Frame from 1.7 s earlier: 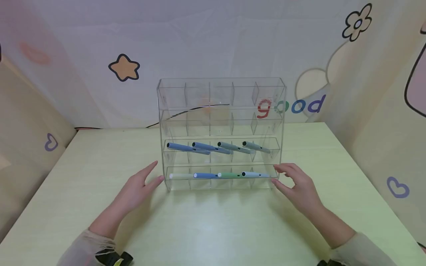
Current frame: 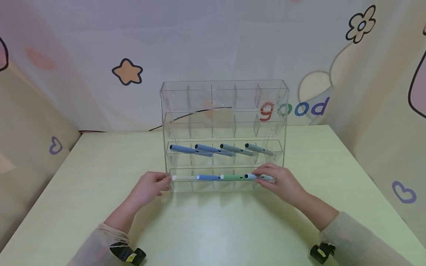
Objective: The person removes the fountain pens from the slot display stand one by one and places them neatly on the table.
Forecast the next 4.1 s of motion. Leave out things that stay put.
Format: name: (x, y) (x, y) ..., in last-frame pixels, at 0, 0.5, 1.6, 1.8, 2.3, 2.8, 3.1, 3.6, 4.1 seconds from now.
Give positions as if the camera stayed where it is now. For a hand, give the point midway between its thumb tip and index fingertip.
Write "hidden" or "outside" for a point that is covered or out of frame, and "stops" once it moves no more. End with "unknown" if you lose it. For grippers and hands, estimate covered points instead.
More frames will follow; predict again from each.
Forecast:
light blue fountain pen: (260, 177) (261, 175) (265, 158) (268, 157) (261, 165) (247, 181) (235, 196) (218, 212) (207, 221)
right hand: (254, 175) (255, 174) (265, 158) (267, 154) (262, 157) (248, 169) (238, 180) (221, 193) (211, 200)

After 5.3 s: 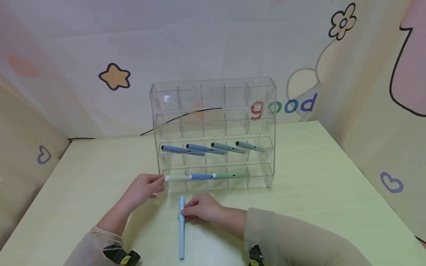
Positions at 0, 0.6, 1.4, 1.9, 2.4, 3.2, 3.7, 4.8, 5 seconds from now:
right hand: (186, 207) (183, 204) (180, 207) (194, 200) (219, 186) (232, 171) (228, 172) (229, 168) (230, 166)

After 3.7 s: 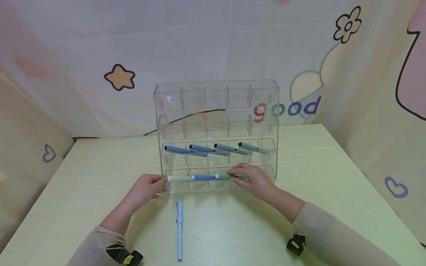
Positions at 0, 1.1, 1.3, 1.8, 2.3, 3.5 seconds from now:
green fountain pen: (231, 176) (232, 171) (233, 169) (234, 163) (234, 160) (227, 188)
right hand: (230, 174) (231, 170) (233, 168) (234, 162) (234, 159) (229, 179)

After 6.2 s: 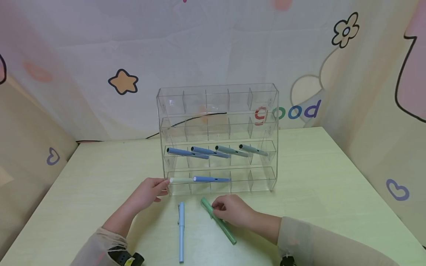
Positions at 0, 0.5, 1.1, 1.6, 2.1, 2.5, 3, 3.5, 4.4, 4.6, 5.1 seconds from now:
green fountain pen: (218, 221) (214, 223) (201, 227) (193, 230) (191, 232) stops
right hand: (214, 206) (213, 205) (202, 209) (196, 213) (194, 214) (193, 216) (193, 215) (201, 203) (217, 176) (217, 174) (212, 176)

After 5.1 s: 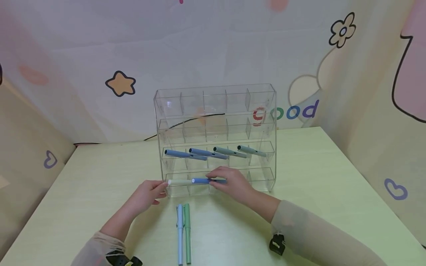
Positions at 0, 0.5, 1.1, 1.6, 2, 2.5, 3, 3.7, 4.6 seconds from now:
blue fountain pen with white cap end: (209, 181) (209, 181) (210, 176) (213, 173) (215, 172) (217, 183) (216, 192) (215, 202) (214, 211)
right hand: (210, 177) (208, 179) (209, 174) (213, 170) (217, 172) (217, 179) (216, 186) (215, 193) (215, 197)

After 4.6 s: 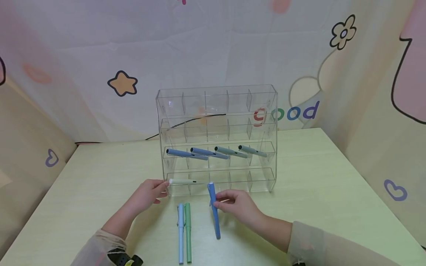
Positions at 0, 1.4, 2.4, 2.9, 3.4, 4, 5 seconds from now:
blue fountain pen with white cap end: (215, 211) (217, 224) (200, 230) (198, 232) stops
right hand: (216, 197) (213, 208) (202, 207) (200, 207) (199, 206) (196, 182) (189, 180)

